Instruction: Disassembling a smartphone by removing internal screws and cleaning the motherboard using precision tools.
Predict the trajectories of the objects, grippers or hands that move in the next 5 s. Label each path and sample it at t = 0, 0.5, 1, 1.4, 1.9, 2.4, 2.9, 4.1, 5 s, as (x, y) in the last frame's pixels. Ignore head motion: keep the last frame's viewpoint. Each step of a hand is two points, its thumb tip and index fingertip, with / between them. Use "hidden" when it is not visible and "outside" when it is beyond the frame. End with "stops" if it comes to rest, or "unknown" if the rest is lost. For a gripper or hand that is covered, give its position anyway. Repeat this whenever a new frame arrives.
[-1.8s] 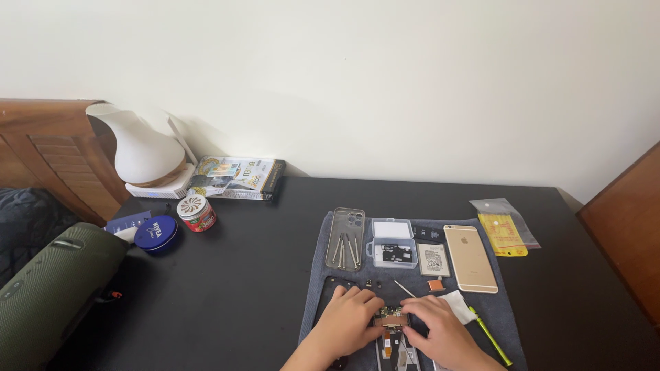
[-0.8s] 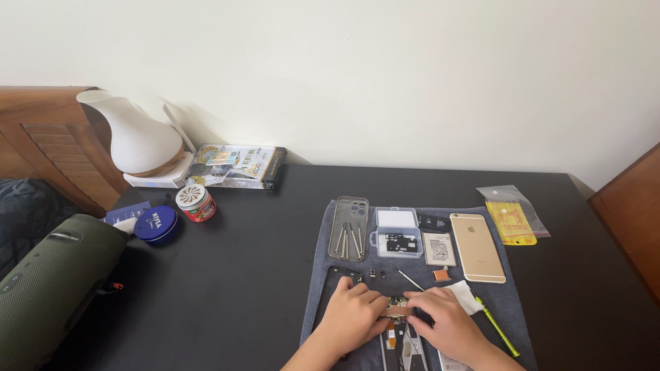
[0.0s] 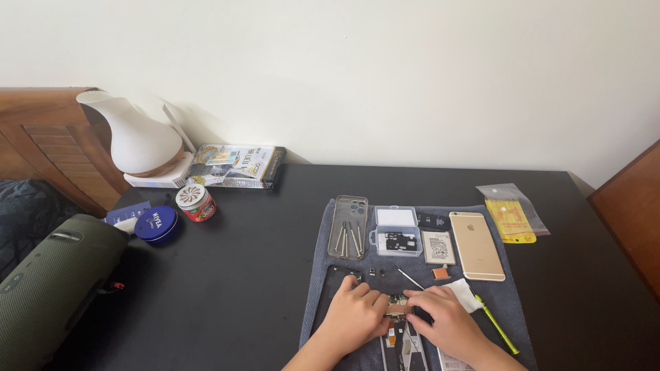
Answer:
left hand: (381, 312)/(373, 312) (382, 313)/(375, 311) (385, 316)/(380, 301) (385, 313)/(381, 299) (386, 312)/(378, 303) (383, 312)/(375, 300) (380, 306)/(369, 313) (375, 297)/(368, 310) (385, 304)/(385, 309)
right hand: (410, 318)/(407, 307) (409, 317)/(407, 304) (410, 317)/(405, 304) (410, 316)/(407, 304) (413, 315)/(414, 313) (412, 314)/(413, 313) (413, 312)/(414, 310) (416, 305)/(415, 303) (424, 311)/(419, 287)

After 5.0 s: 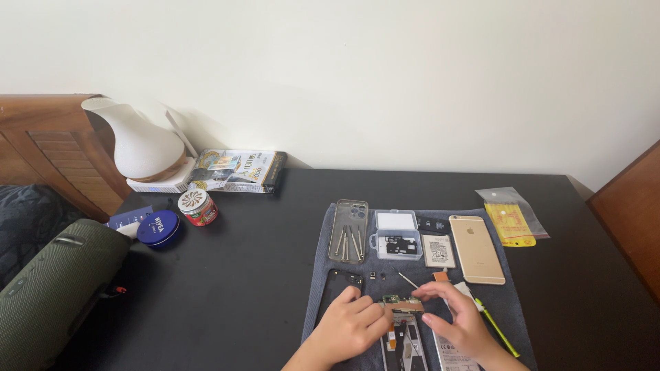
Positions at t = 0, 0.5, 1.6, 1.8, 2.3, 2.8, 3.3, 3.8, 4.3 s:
green and copper phone motherboard: (402, 304) (405, 305) (399, 311) (399, 313) (397, 321) (391, 318) stops
left hand: (385, 307)/(385, 312) (391, 311)/(384, 309) (392, 321)/(388, 297) (392, 323)/(388, 299) (399, 333)/(396, 309) (391, 328)/(387, 301) (389, 324)/(382, 297) stops
right hand: (425, 315)/(419, 291) (423, 316)/(421, 292) (418, 323)/(422, 297) (416, 323)/(420, 297) (413, 324)/(414, 299) (447, 293)/(446, 278) (480, 316)/(465, 312) (460, 310)/(465, 312) (463, 295)/(462, 304)

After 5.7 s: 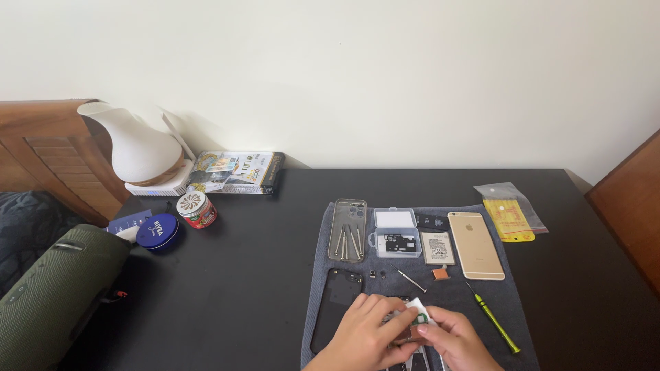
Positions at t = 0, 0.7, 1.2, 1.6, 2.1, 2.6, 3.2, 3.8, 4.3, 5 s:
white cleaning wipe: (419, 309) (420, 303) (428, 308) (425, 308) (427, 307) (429, 308) (429, 308) (430, 307) (429, 307) (451, 289)
left hand: (418, 339)/(415, 312) (415, 339)/(404, 307) (416, 339)/(406, 306) (417, 341)/(408, 310) (415, 340)/(406, 309) (415, 340)/(407, 305) (415, 341)/(406, 307) (414, 341)/(405, 307) (415, 341)/(406, 308) (409, 334)/(398, 305)
right hand: (419, 327)/(405, 318) (427, 315)/(416, 311) (420, 328)/(412, 313) (421, 331)/(409, 314) (421, 329)/(412, 316) (420, 329)/(413, 321) (419, 329)/(417, 323) (423, 328)/(421, 322) (422, 329)/(417, 311) (468, 292)/(458, 286)

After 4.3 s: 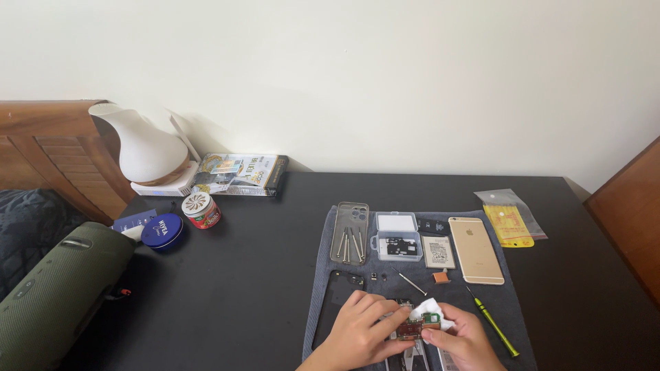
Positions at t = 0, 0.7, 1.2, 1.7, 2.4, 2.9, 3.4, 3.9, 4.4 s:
green and copper phone motherboard: (416, 328) (411, 322) (402, 324) (409, 321) (407, 323) (407, 330) (407, 332) (408, 331) (407, 325)
white cleaning wipe: (430, 310) (451, 293) (419, 320) (450, 318) (438, 325) (431, 326) stops
right hand: (422, 332)/(417, 314) (468, 297)/(458, 290) (424, 340)/(413, 320) (453, 320)/(447, 323) (433, 332)/(427, 323) (434, 330)/(421, 319) stops

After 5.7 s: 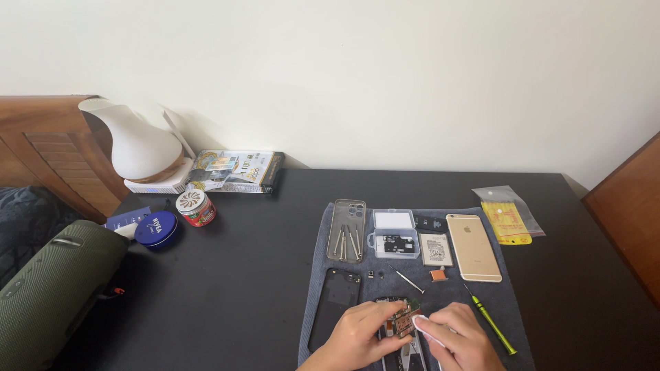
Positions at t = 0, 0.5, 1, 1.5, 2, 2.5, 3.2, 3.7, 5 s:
left hand: (410, 338)/(403, 306) (411, 336)/(401, 305) (410, 336)/(401, 307) (411, 339)/(402, 306) (412, 340)/(403, 306) (412, 343)/(405, 307) (413, 344)/(406, 313) stops

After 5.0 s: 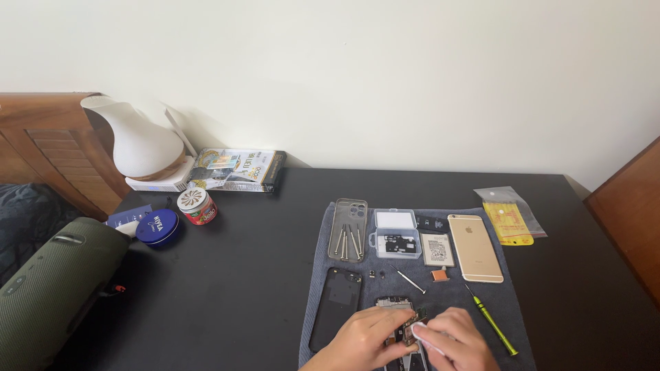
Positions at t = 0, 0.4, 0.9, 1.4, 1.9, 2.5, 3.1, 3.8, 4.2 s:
white cleaning wipe: (421, 332) (421, 335) (422, 330) (421, 341) (420, 344) (424, 340) (422, 333) (441, 319) (429, 323)
right hand: (425, 338)/(415, 328) (424, 339)/(412, 329) (427, 337)/(416, 327) (422, 342)/(413, 336) (420, 347)/(409, 341) (427, 340)/(417, 336) (423, 335)/(416, 327) (444, 322)/(431, 312) (433, 327)/(420, 318)

